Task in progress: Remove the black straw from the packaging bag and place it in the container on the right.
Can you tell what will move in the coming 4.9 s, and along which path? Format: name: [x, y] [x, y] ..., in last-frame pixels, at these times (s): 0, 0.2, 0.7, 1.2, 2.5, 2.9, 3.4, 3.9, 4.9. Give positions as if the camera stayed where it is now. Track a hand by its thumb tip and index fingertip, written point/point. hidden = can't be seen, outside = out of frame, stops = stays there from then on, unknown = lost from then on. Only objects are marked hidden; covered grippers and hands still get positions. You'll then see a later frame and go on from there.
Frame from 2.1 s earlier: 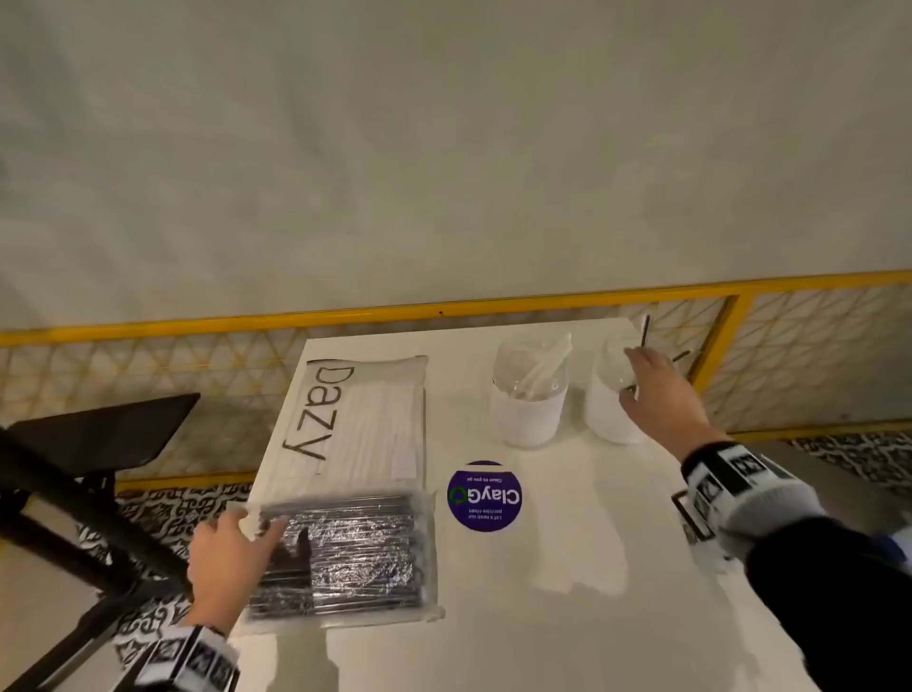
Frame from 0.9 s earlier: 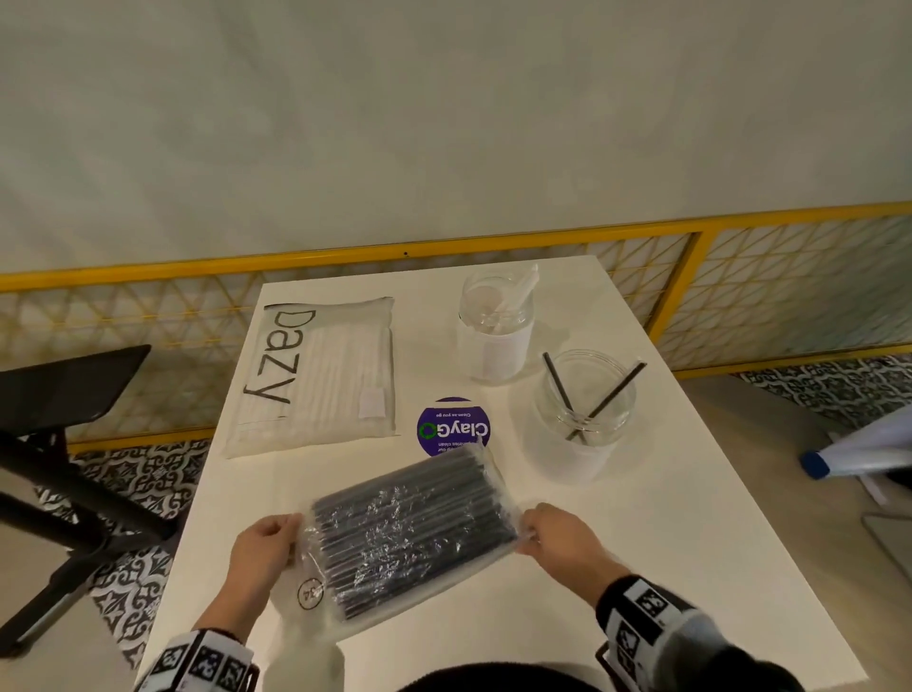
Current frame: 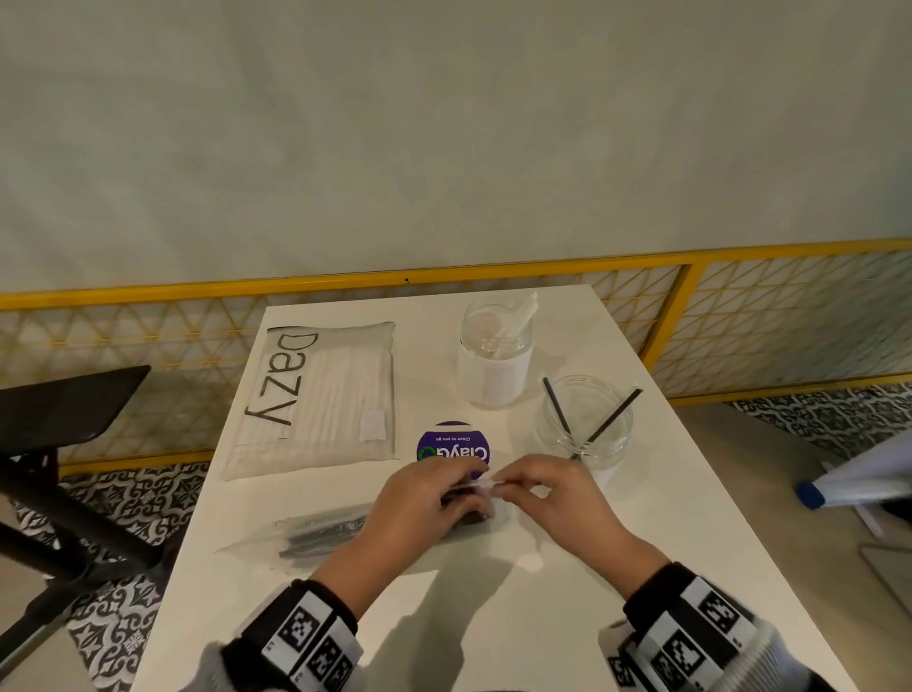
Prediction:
clear plastic zip bag: [363, 532] [366, 535] [431, 524] [473, 527] [491, 547] [506, 539] [499, 543] [497, 543] [498, 533]
bunch of wrapped black straws: hidden hidden hidden hidden [508, 484] [645, 368] [572, 409] [568, 395] [570, 405]
left hand: [484, 501]/[485, 474] [491, 487]/[487, 484] [420, 512]/[416, 513] [329, 511]/[334, 511] [398, 522]/[413, 491] [397, 528]/[413, 500] [394, 531]/[412, 508] [393, 532]/[413, 509] [407, 527]/[430, 481]
right hand: [493, 494]/[489, 482] [498, 489]/[491, 483] [556, 486]/[558, 493] [596, 490]/[597, 472] [489, 498]/[490, 485] [592, 343]/[603, 341] [545, 394]/[576, 357] [542, 386]/[581, 333] [466, 559]/[457, 521]

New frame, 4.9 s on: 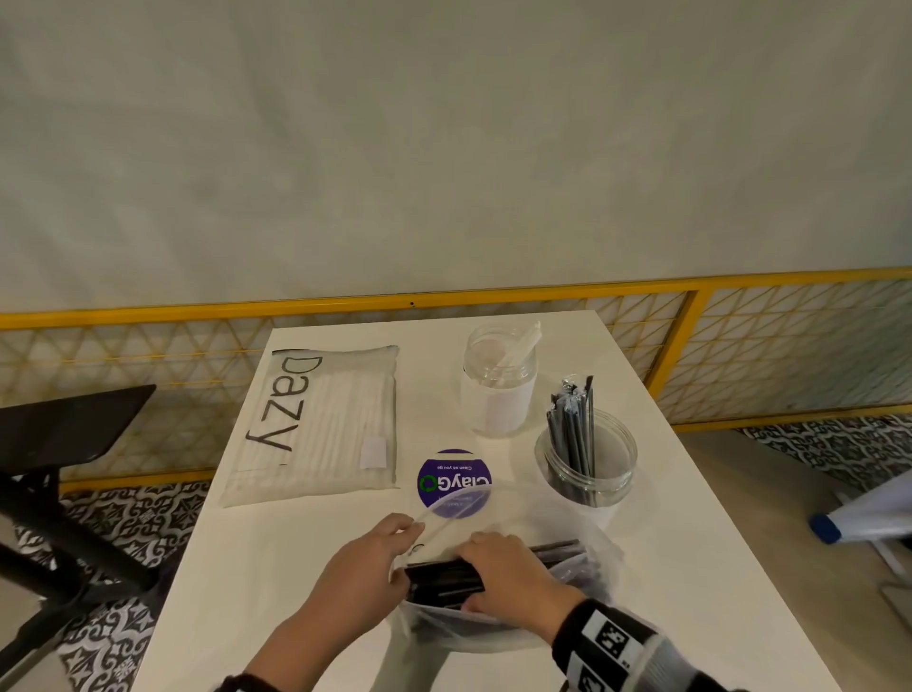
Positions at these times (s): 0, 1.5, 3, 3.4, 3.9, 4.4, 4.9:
clear plastic zip bag: [499, 571] [509, 588] stops
bunch of wrapped black straws: [492, 568] [584, 436] hidden hidden hidden hidden hidden
bunch of wrapped black straws: hidden hidden [502, 568] [645, 399] [600, 426] hidden hidden
right hand: [465, 599]/[456, 557] [569, 440]/[596, 414] [490, 580]/[485, 554] [596, 385]/[611, 385] [573, 428]/[611, 412] [570, 381]/[554, 377] [567, 404]/[582, 391]

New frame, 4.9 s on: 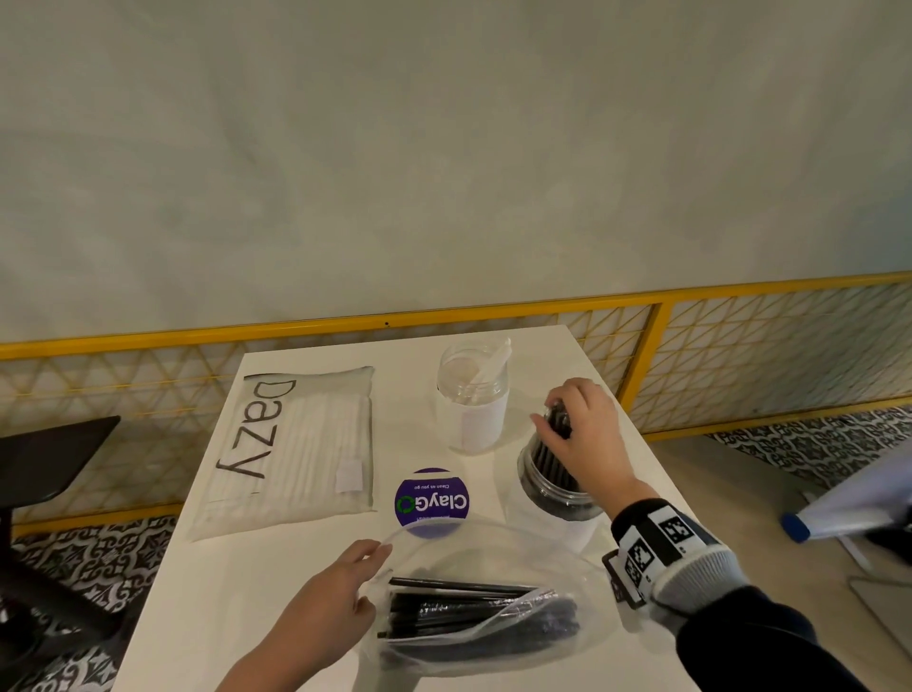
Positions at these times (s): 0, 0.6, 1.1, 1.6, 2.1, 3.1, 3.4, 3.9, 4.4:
clear plastic zip bag: [487, 602] [484, 598] [476, 615] [480, 607] [483, 608] [481, 605] [485, 603] [482, 604] [472, 612]
bunch of wrapped black straws: hidden [469, 589] [474, 616] [477, 601] [597, 430] [572, 433] hidden hidden hidden
left hand: [366, 597]/[395, 542] [378, 601]/[404, 532] [376, 597]/[400, 526] [372, 600]/[395, 531] [369, 598]/[396, 530] [369, 599]/[394, 533] [373, 596]/[396, 533] [375, 603]/[395, 533] [387, 620]/[407, 543]
right hand: [536, 418]/[550, 404] [424, 580]/[425, 560] [438, 645]/[443, 601] [444, 619]/[441, 589] [546, 419]/[559, 410] [538, 425]/[594, 360] [530, 410]/[522, 406] [548, 410]/[550, 380] [441, 661]/[446, 606]

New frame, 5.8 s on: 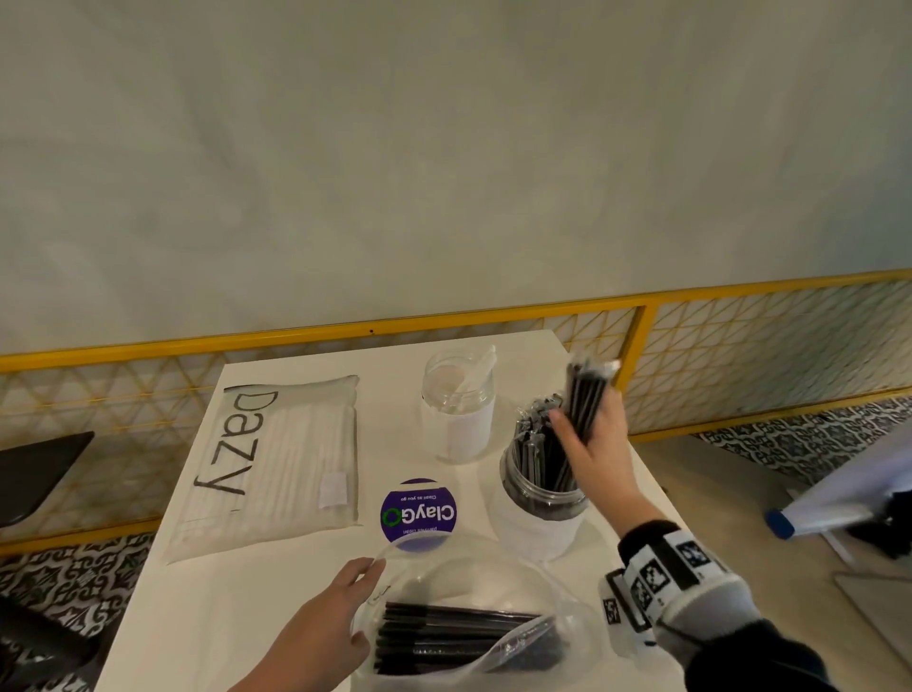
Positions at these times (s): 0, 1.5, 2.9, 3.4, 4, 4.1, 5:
clear plastic zip bag: [473, 616] [460, 626] [396, 634] [492, 569] stops
bunch of wrapped black straws: [463, 638] [465, 640] [637, 401] [645, 392] [626, 384] [623, 383] [570, 410]
left hand: [364, 630]/[387, 555] [378, 646]/[399, 548] [275, 614]/[286, 588] [428, 520]/[404, 474] [569, 493]/[550, 411] [570, 492]/[553, 410] [566, 493]/[542, 421]
right hand: [552, 412]/[552, 400] [470, 649]/[447, 617] [594, 393]/[603, 386] [606, 385]/[611, 376] [597, 380]/[590, 359] [595, 377]/[585, 362] [544, 376]/[555, 333]

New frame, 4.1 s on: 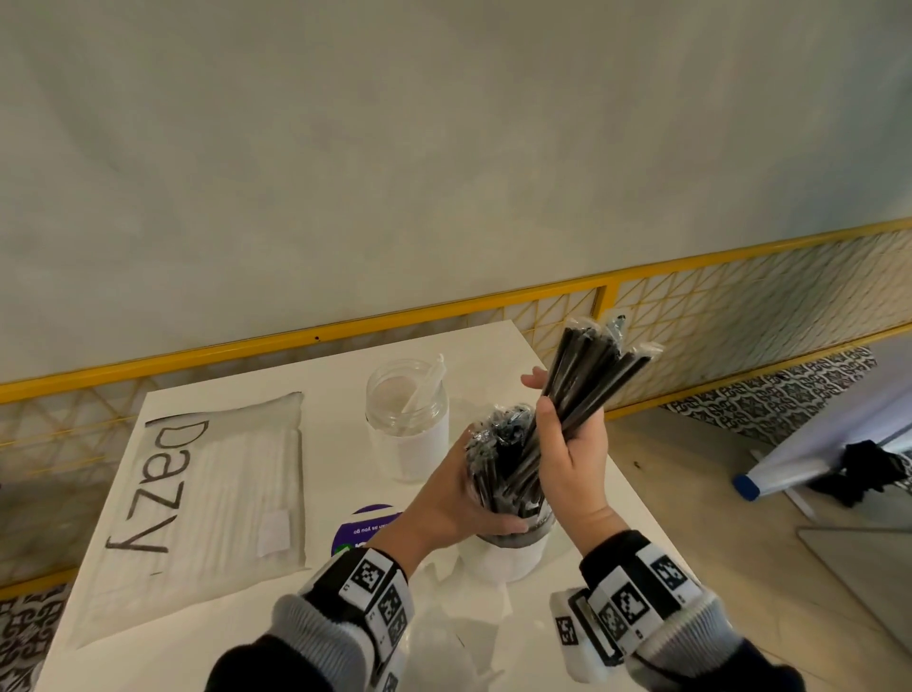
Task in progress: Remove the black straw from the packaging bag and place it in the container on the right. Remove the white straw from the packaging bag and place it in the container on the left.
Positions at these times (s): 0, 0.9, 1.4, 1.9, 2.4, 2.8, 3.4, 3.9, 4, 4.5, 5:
clear plastic zip bag: [435, 653] [435, 653] [435, 653] [435, 653] [435, 653] outside outside outside stops
clear jar with white straws: [409, 421] [409, 421] [409, 421] [409, 421] [409, 421] [409, 421] [409, 421] [406, 425] [406, 429] [440, 527] [428, 530]
frosted Dazy zip bag: [202, 507] [202, 507] [202, 507] [202, 507] [202, 507] [202, 507] [202, 507] [202, 507] [202, 507] [201, 498] [191, 476]
bunch of wrapped black straws: [577, 404] [518, 446] hidden hidden hidden hidden hidden hidden hidden hidden hidden
left hand: [530, 525]/[507, 428] [526, 524]/[497, 439] [530, 515]/[512, 441] [571, 547]/[545, 452] [446, 577]/[412, 537] outside outside [131, 628]/[127, 601] [139, 565]/[104, 548] [176, 541]/[153, 535] [155, 556]/[123, 519]
right hand: [546, 399]/[536, 377] [486, 404]/[497, 351] [471, 456]/[479, 402] [510, 460]/[516, 443] [514, 481]/[553, 438] [417, 556]/[419, 522] [394, 554]/[402, 486] [399, 448]/[403, 425] [399, 448]/[401, 438] [443, 596]/[431, 565] [352, 523]/[414, 424]

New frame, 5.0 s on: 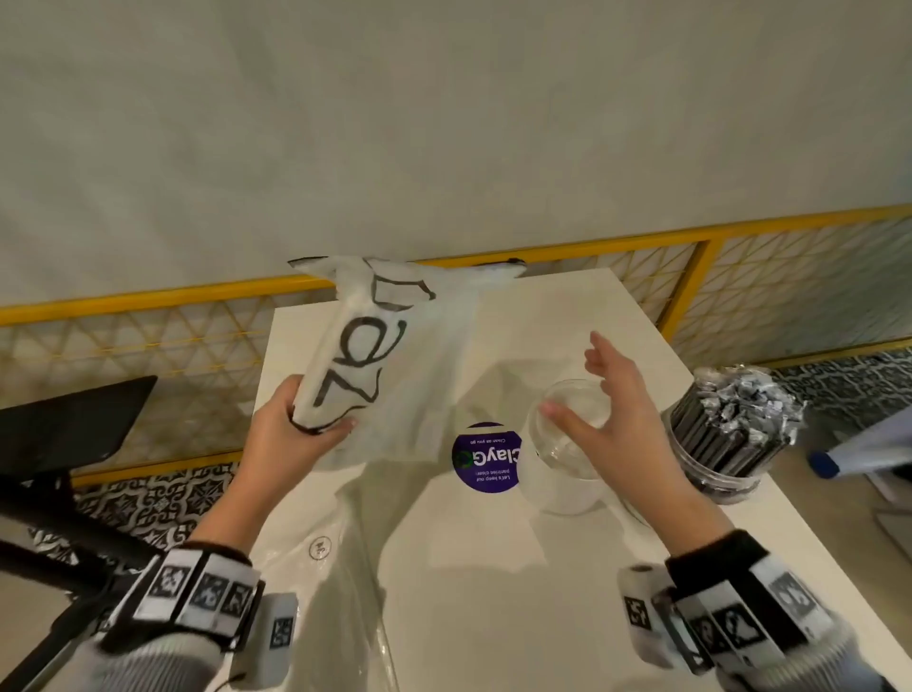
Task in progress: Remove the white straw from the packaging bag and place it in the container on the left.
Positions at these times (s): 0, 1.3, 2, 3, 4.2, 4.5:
frosted Dazy zip bag: [392, 360] [591, 578] [605, 546] [613, 594] [536, 641] [533, 638]
left hand: [355, 423]/[332, 390] [656, 435]/[665, 415] [426, 425]/[461, 428] [522, 465]/[534, 452] [534, 613]/[504, 523] [511, 601]/[498, 519]
right hand: [542, 407]/[590, 333] [640, 455]/[654, 452] [712, 415]/[719, 418] [579, 542]/[563, 538] [501, 570]/[532, 537] [488, 567]/[511, 548]

